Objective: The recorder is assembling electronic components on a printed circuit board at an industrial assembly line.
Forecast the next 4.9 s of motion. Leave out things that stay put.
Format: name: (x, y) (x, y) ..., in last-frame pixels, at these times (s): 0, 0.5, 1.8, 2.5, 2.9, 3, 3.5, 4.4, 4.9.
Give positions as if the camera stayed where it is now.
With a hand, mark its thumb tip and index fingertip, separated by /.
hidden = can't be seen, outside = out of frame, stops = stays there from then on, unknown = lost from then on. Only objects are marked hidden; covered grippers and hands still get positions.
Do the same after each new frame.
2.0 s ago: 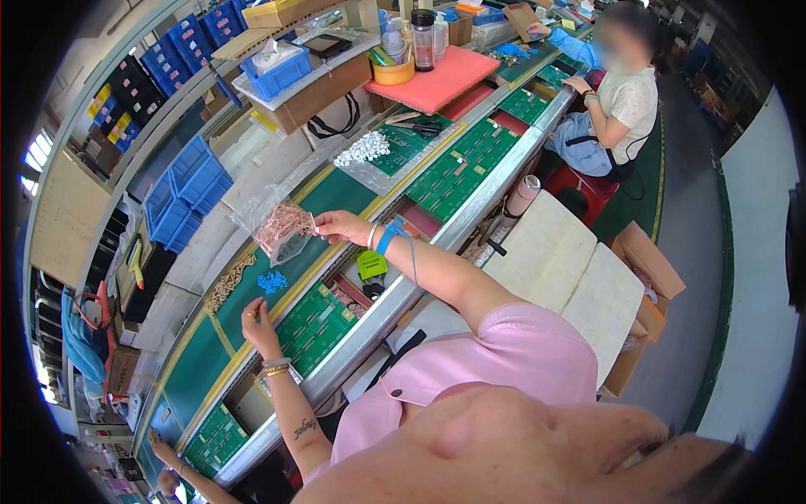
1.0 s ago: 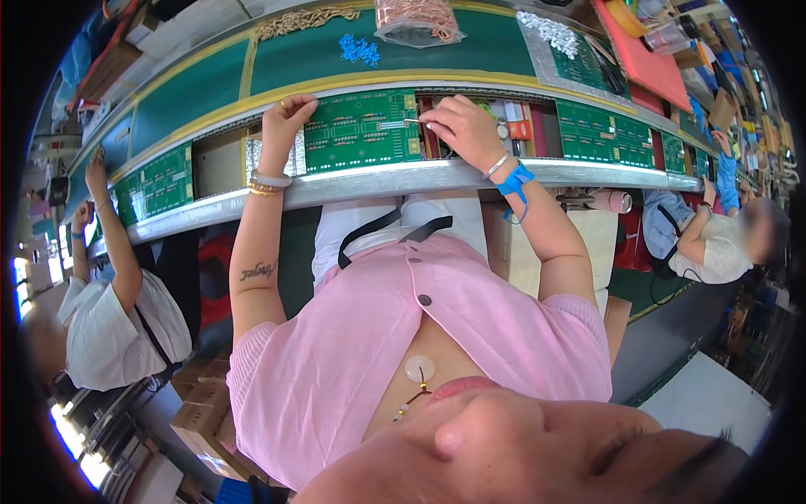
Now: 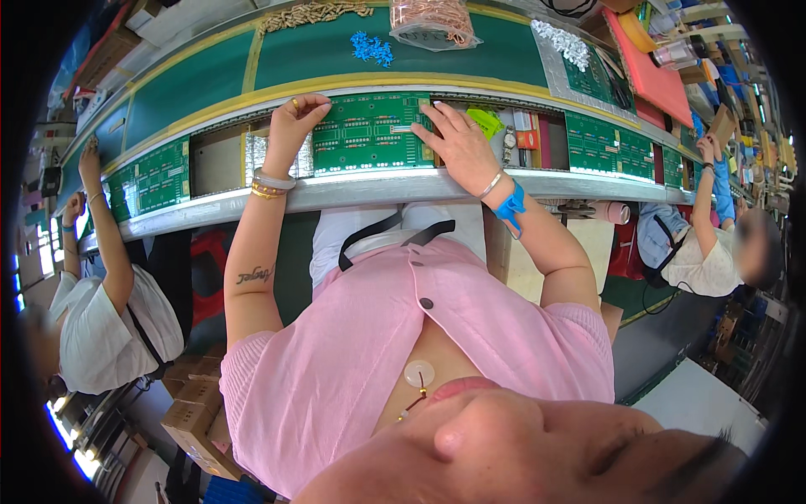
copper jumper wire: hidden (448, 35) (430, 114) (417, 129) stops
left hand: (327, 107)/(328, 102) (347, 113)/(346, 108) (375, 102)/(371, 98) (380, 66)/(380, 62) (378, 66)/(377, 62) (372, 68)/(372, 65) (347, 110)/(347, 104) (343, 121)/(338, 108) (332, 44)/(331, 40)
right hand: (443, 144)/(420, 128) (445, 43)/(455, 47) (446, 122)/(445, 117) (442, 139)/(431, 131) (462, 114)/(450, 102) (464, 77)/(458, 70) (446, 39)/(450, 39) (435, 131)/(433, 124) (454, 141)/(433, 126)

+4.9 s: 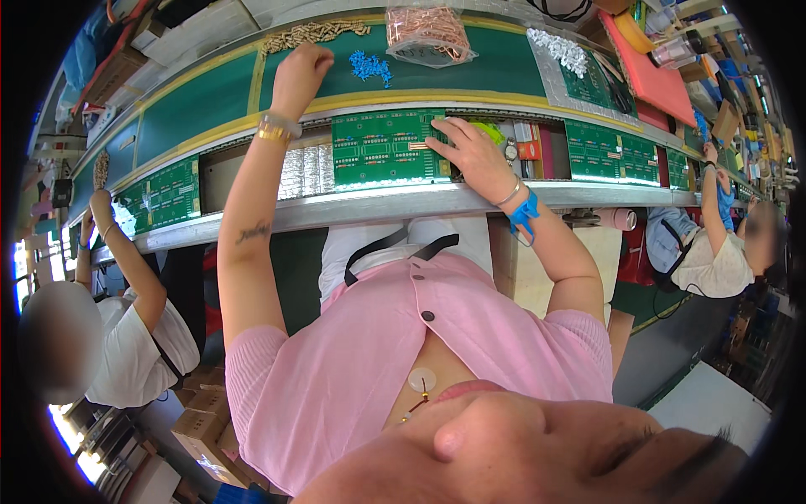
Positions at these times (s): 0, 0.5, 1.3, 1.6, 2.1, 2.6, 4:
green circuit board: (390, 147) (390, 147) (390, 147) (390, 147) (390, 147) (390, 147) (485, 142)
small white connector: hidden hidden (517, 57) (503, 79) (506, 79) (487, 92) (521, 133)
left hand: (330, 63)/(329, 59) (321, 37)/(321, 38) (425, 133)/(425, 124) (429, 139)/(427, 130) (433, 139)/(429, 132) (433, 133)/(432, 122) (362, 143)/(356, 116)
right hand: (454, 154)/(432, 141) (469, 132)/(453, 114) (516, 59)/(519, 56) (508, 80)/(507, 76) (507, 82)/(507, 79) (488, 96)/(487, 88) (398, 202)/(400, 167)

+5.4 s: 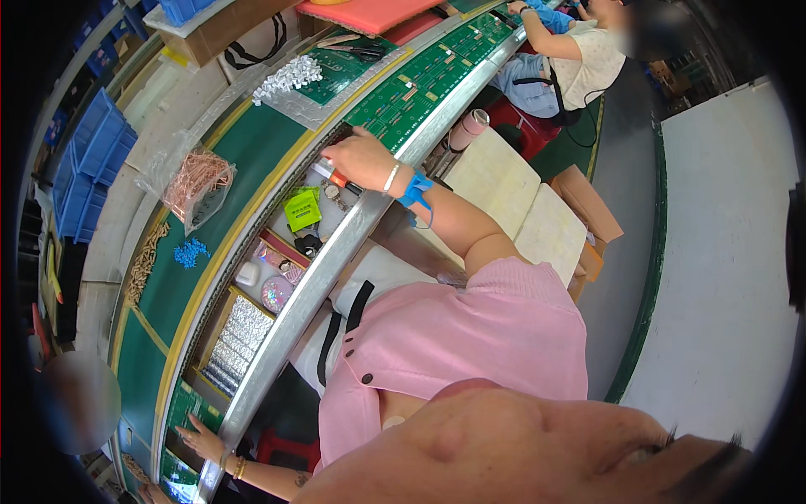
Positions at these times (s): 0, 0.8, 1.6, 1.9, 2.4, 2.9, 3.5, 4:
green circuit board: (195, 417) (245, 303) (254, 296) stops
copper jumper wire: hidden (223, 175) (229, 196) (239, 191) (235, 191) (235, 190) (259, 130) (253, 174)
left hand: (192, 416)/(176, 427) (254, 320)/(234, 312) (223, 256)/(219, 256) (233, 263)/(231, 259) (250, 273)/(248, 264) stops
right hand: (333, 166)/(331, 160) (232, 173)/(233, 169) (238, 185)/(237, 185) (253, 189)/(250, 187) (249, 191)/(245, 188) (250, 192)/(244, 188) (265, 126)/(261, 125) (255, 174)/(251, 173)

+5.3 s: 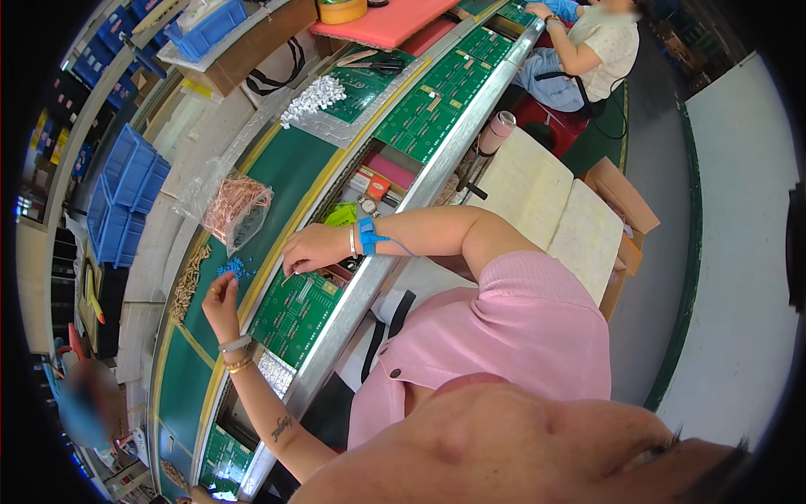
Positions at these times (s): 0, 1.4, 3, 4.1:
left hand: (233, 285)/(230, 279) (270, 323)/(269, 314) (272, 309)/(273, 302) unknown
right hand: (300, 275)/(293, 275) (335, 273)/(319, 281) (270, 195)/(275, 184) (282, 231)/(274, 229)

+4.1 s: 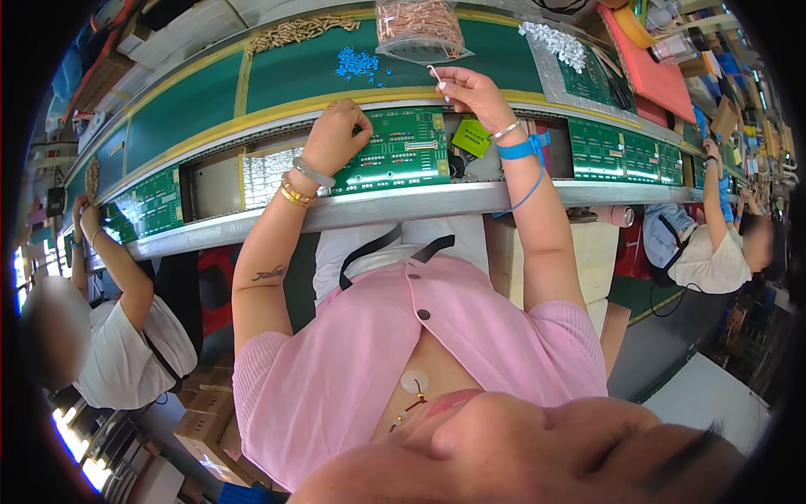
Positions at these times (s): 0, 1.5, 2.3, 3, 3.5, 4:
copper jumper wire: (436, 77) (418, 144) stops
copper jumper wire: hidden hidden (439, 48) (428, 54) (427, 137) (417, 142)
right hand: (441, 84)/(432, 74) (460, 151)/(439, 141) (450, 51)/(451, 54) (439, 55)/(425, 47) (443, 137)/(438, 129) (438, 148)/(430, 142)

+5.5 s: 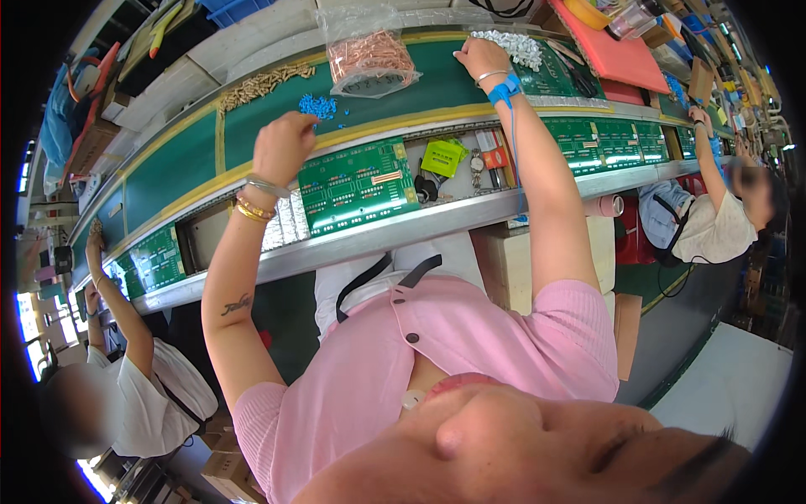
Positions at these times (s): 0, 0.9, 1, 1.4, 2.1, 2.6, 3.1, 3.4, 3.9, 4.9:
green circuit board: (356, 184) (356, 184) (356, 184) (356, 184) (356, 184) (414, 165) (495, 152) (520, 147) (582, 141) (585, 143)
green circuit board: (154, 262) (154, 262) (154, 262) (154, 262) (154, 262) (154, 262) (197, 233) (215, 224) (214, 228) (366, 179)
small white connector: (457, 54) (440, 87) (440, 88) (440, 86) (392, 161) (452, 151) (452, 151) (452, 151) hidden hidden
left hand: (311, 130)/(315, 123) (397, 169)/(395, 162) (399, 169)/(396, 163) (396, 166)/(393, 160) (286, 178)/(281, 180) (357, 189)/(351, 181) (282, 190)/(267, 162) (208, 222)/(182, 213) (196, 231)/(173, 240) (334, 147)/(329, 136)
right hand: (457, 57)/(468, 54) (443, 92)/(442, 81) (442, 92)/(441, 82) (442, 91)/(442, 82) (400, 167)/(398, 161) (351, 235)/(345, 228) (433, 201)/(429, 192) (470, 185)/(465, 178) (534, 155)/(535, 146) (404, 77)/(407, 77)

